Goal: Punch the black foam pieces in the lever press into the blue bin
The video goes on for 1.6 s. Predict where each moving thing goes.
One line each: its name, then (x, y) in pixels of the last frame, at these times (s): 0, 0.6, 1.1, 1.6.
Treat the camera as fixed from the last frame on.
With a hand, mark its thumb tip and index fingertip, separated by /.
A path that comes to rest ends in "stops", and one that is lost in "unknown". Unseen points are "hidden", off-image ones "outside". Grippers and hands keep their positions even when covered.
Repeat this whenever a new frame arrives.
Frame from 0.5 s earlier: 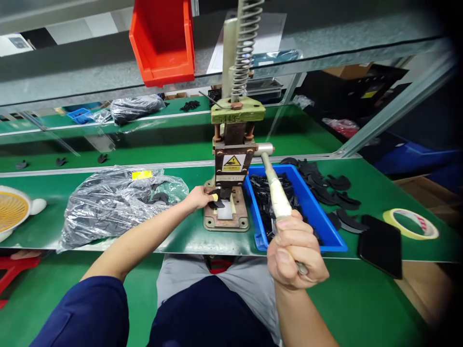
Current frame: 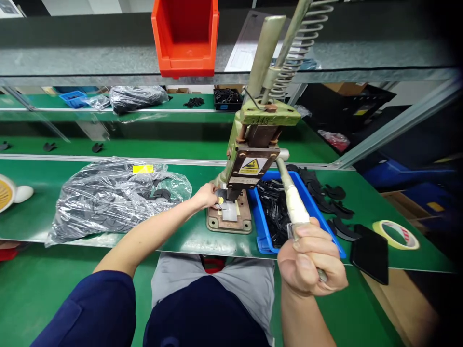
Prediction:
press lever with tape-wrapped handle: (296, 206) (344, 199) (399, 156) (399, 156)
curved black foam piece: (218, 202) (218, 204) (213, 208) (223, 233)
left hand: (224, 204)/(219, 196) (224, 201)/(218, 196) (215, 215)/(211, 207) (224, 233)/(228, 230)
right hand: (301, 252)/(302, 264) (356, 229)/(406, 227) (242, 212)/(238, 214) (223, 242)/(219, 244)

